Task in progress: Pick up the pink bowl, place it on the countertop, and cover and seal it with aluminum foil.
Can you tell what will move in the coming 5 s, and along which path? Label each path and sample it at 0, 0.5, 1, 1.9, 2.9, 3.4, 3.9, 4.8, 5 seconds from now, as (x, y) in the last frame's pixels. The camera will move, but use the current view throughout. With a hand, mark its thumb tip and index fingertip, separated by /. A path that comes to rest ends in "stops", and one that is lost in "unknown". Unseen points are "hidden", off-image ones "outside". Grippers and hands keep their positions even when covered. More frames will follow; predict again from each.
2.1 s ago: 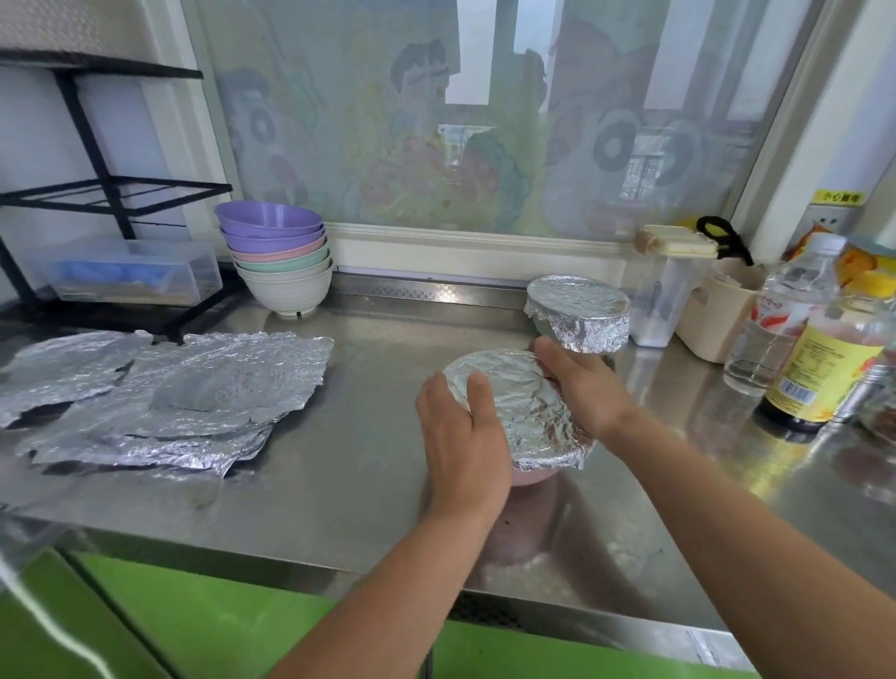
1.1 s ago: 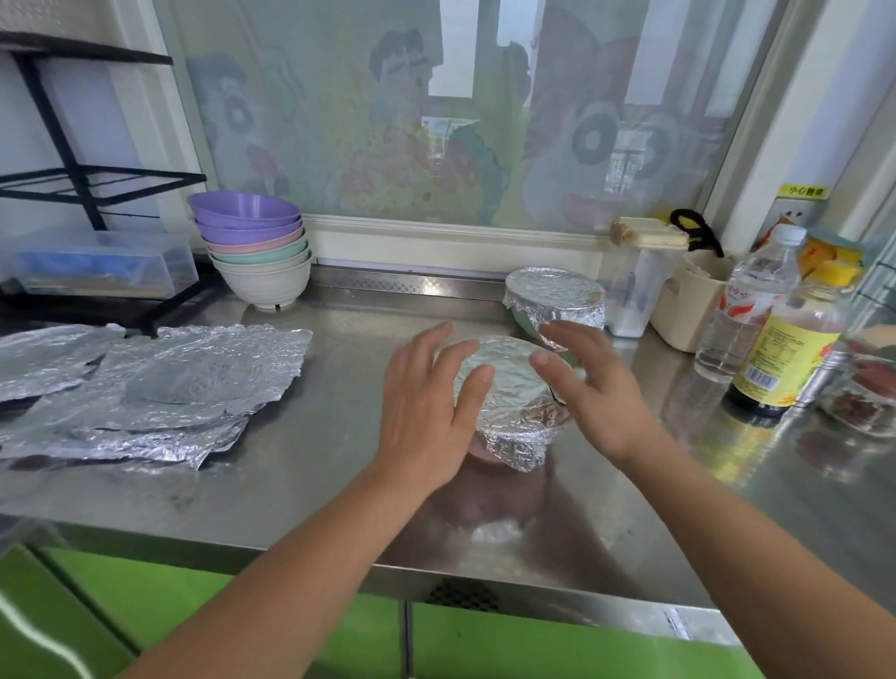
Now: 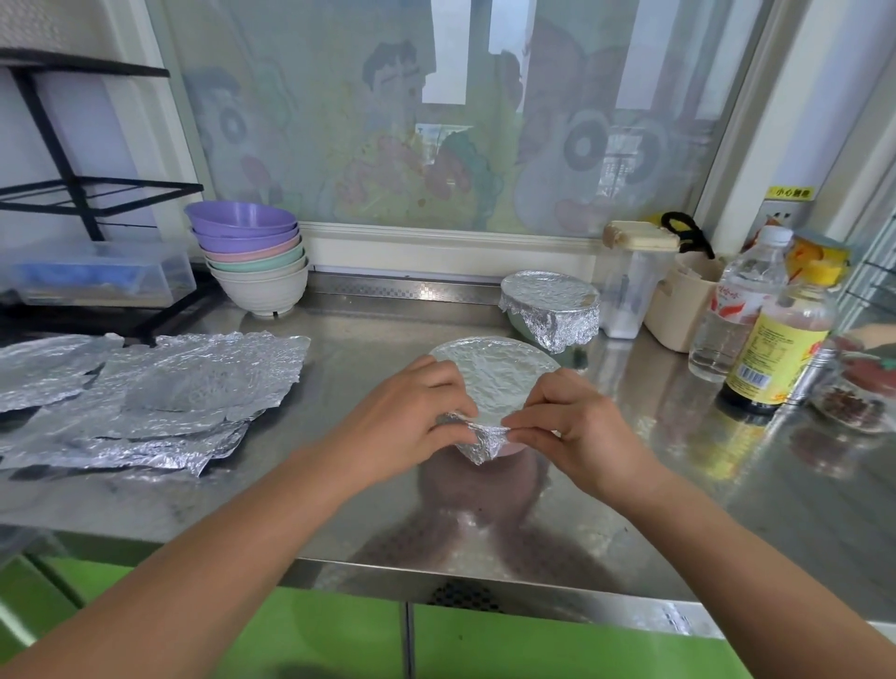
left hand: (480, 429)/(470, 419) (478, 425)/(465, 422) (486, 419)/(474, 420) (504, 434)/(492, 418) (488, 445)/(486, 416) (504, 441)/(488, 418) (488, 430)/(478, 419) (492, 435)/(484, 425) (488, 431)/(477, 427)
right hand: (508, 425)/(502, 418) (513, 424)/(509, 419) (524, 420)/(518, 409) (510, 421)/(510, 415) stops

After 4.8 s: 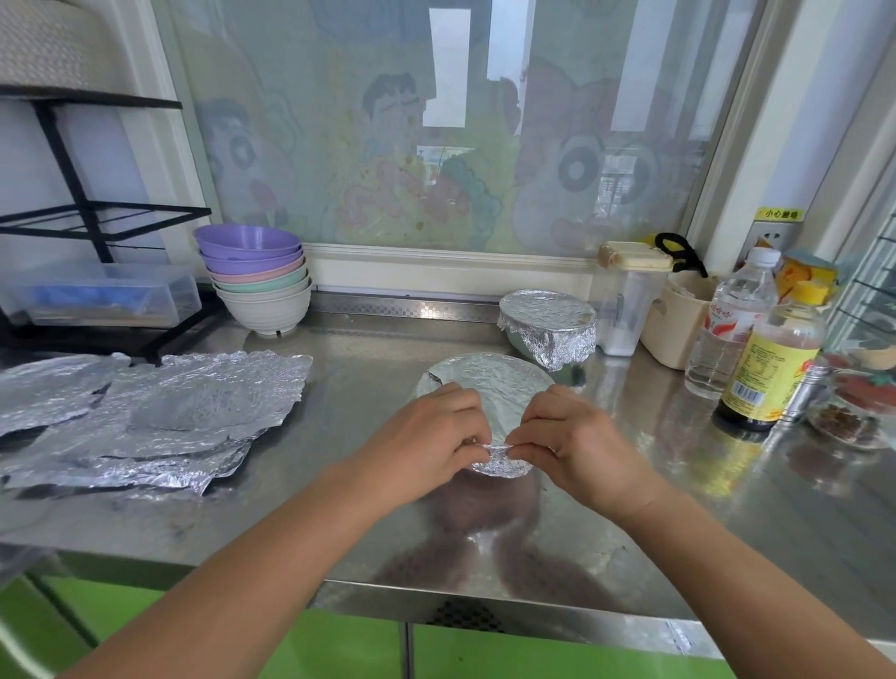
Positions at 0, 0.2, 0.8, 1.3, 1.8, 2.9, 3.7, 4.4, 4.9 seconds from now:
left hand: (490, 454)/(482, 444) (486, 449)/(475, 445) (467, 446)/(457, 436) (490, 454)/(476, 444) (486, 452)/(470, 437) (495, 444)/(477, 441) (494, 454)/(482, 432) (505, 445)/(486, 432) (495, 444)/(474, 430)

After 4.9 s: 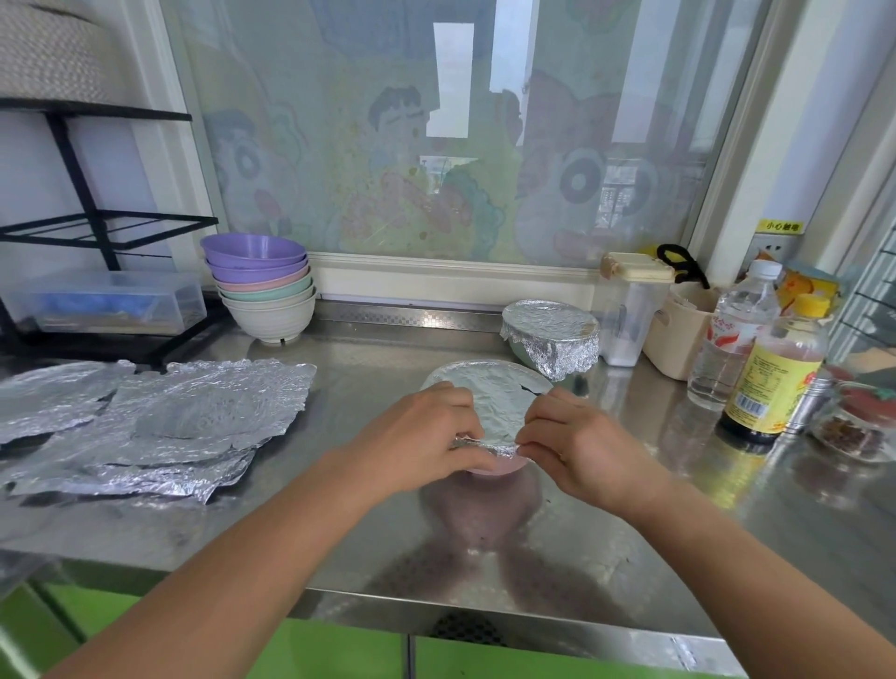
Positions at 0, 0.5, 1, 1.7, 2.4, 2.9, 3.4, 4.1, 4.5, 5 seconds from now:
pink bowl covered with foil: (490, 417) (483, 415) (481, 416) (488, 415) (497, 412) (492, 408) (465, 384) (455, 325) stops
left hand: (500, 455)/(478, 440) (483, 445)/(459, 444) (494, 449)/(468, 445) (484, 456)/(459, 440) (527, 461)/(439, 355) (524, 463)/(430, 356) (463, 421)/(398, 338) (460, 347)/(420, 298) (453, 340)/(422, 296) (457, 339)/(424, 296)
right hand: (518, 437)/(522, 444) (527, 432)/(527, 434) (520, 441)/(526, 434) (519, 437)/(525, 437) (573, 352)/(535, 370) (565, 355)/(516, 372) (491, 410)/(500, 366) (458, 335)/(480, 313) (459, 335)/(481, 316) (468, 356)/(466, 349)

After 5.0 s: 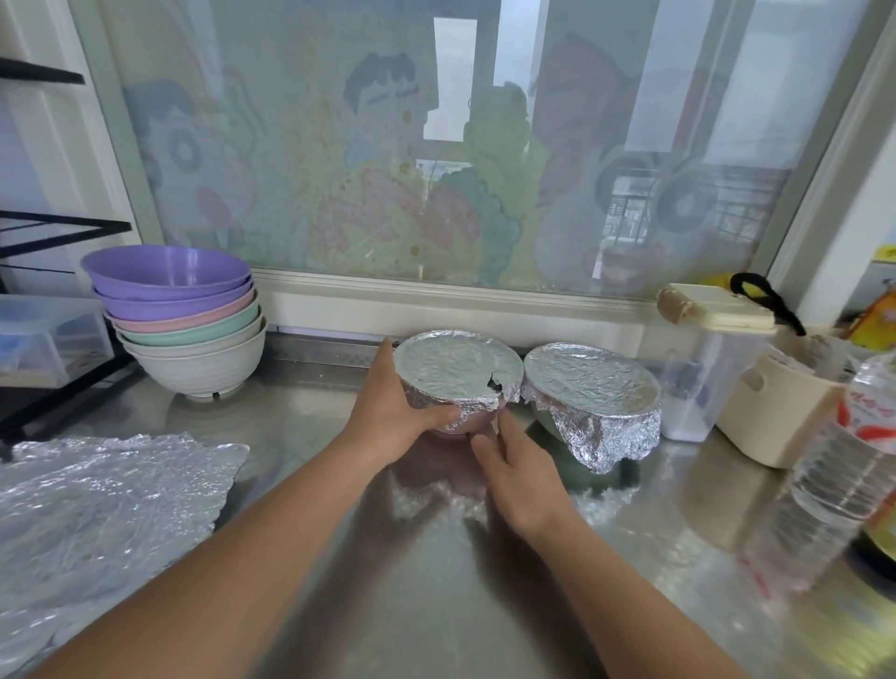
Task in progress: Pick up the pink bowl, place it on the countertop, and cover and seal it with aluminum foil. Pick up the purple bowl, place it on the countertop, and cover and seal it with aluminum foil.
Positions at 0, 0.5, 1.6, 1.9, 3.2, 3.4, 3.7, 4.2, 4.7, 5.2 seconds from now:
green bowl covered with foil: (591, 406) (591, 402) (575, 394) (579, 392) (576, 376) stops
purple bowl with food: (168, 274) (168, 274) (168, 274) (168, 274) (160, 271) (151, 271) (147, 241) (327, 483) (528, 651) (536, 646)
left hand: (460, 413)/(412, 344) (582, 438)/(535, 364) (571, 407)/(534, 365) (563, 413)/(530, 357) (104, 321)/(114, 264) (99, 315)/(101, 257) (67, 251)/(61, 206) (205, 455)/(222, 448) (390, 615)/(398, 609) (407, 632)/(407, 627)
right hand: (476, 440)/(473, 426) (580, 460)/(653, 421) (599, 419)/(623, 432) (640, 424)/(644, 443) (184, 290)/(193, 287) (181, 278)/(184, 281) (193, 241)/(192, 240) (412, 550)/(400, 541) outside/(652, 612) (661, 599)/(633, 580)

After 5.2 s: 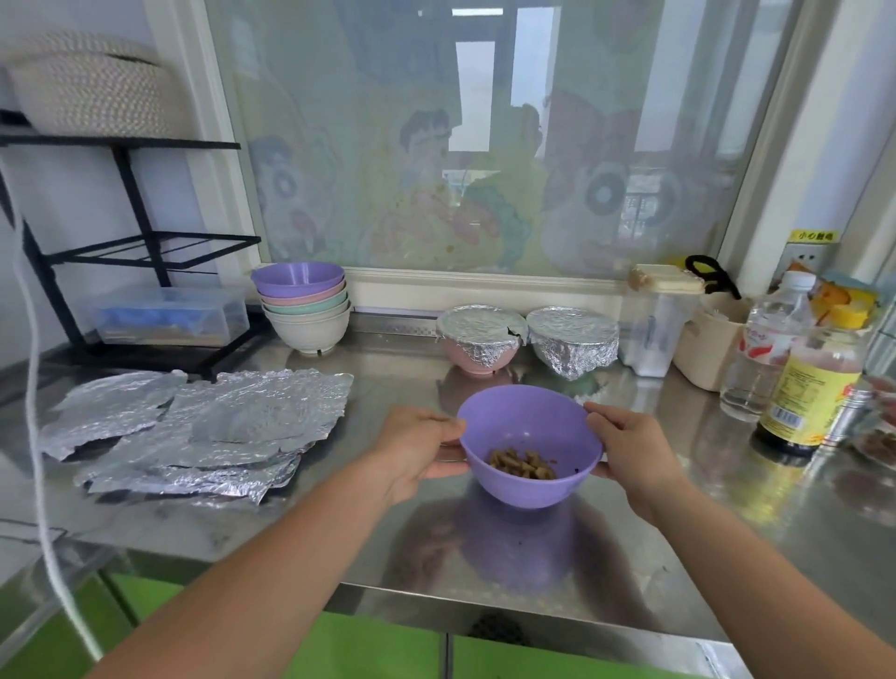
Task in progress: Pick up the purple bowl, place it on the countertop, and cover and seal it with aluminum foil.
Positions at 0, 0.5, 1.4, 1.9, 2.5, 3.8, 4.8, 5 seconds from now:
aluminum foil sheet: (272, 407) (272, 407) (275, 410) (295, 392) (482, 392) (522, 441) stops
left hand: (464, 429)/(463, 429) (322, 423)/(321, 414) (289, 445)/(288, 440) (208, 404)/(207, 393) (388, 389)/(369, 372) (383, 423)/(433, 389) (536, 425)/(513, 392) (520, 416)/(505, 392)
right hand: (593, 417)/(578, 408) (496, 385)/(489, 380) (324, 394)/(348, 399) (329, 366)/(338, 356) (556, 376)/(547, 358) (641, 457)/(661, 464) (547, 409)/(550, 393) (557, 406)/(549, 395)

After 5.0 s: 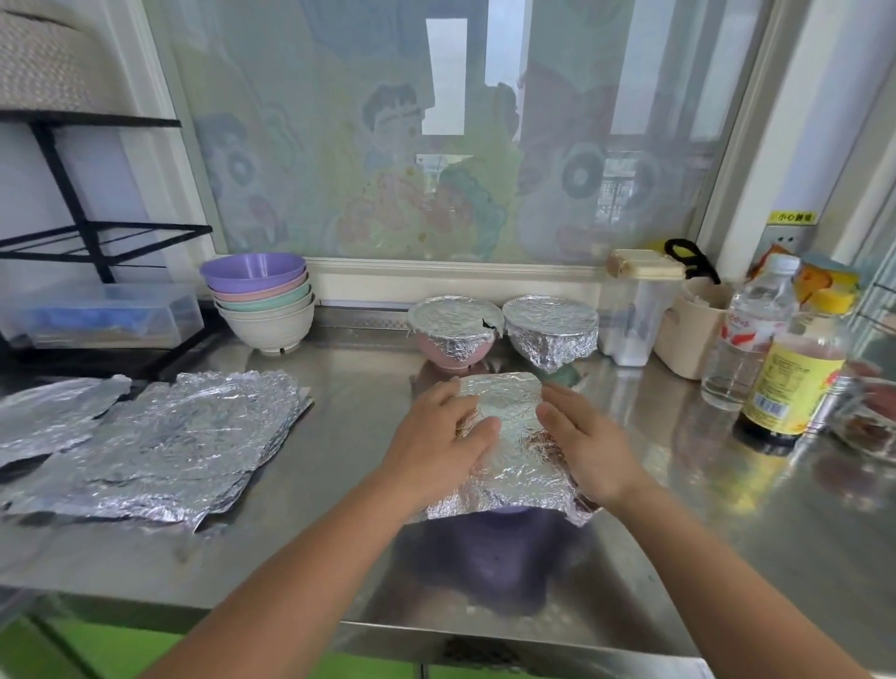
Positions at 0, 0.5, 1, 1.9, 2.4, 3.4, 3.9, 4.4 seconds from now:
aluminum foil sheet: (504, 445) (505, 435) (508, 433) (510, 438) (516, 432) (501, 427) (505, 423) (506, 421)
left hand: (495, 419)/(479, 391) (474, 412)/(449, 387) (569, 436)/(491, 390) (491, 405)/(441, 388) (522, 403)/(468, 375) (440, 407)/(433, 387) (442, 392)/(464, 400) (404, 359)/(423, 373)
right hand: (535, 405)/(527, 392) (571, 397)/(554, 389) (535, 361)/(515, 360) (523, 368)/(509, 375) (526, 354)/(523, 334) (535, 390)/(523, 378) (558, 410)/(554, 389) (552, 363)/(554, 341)

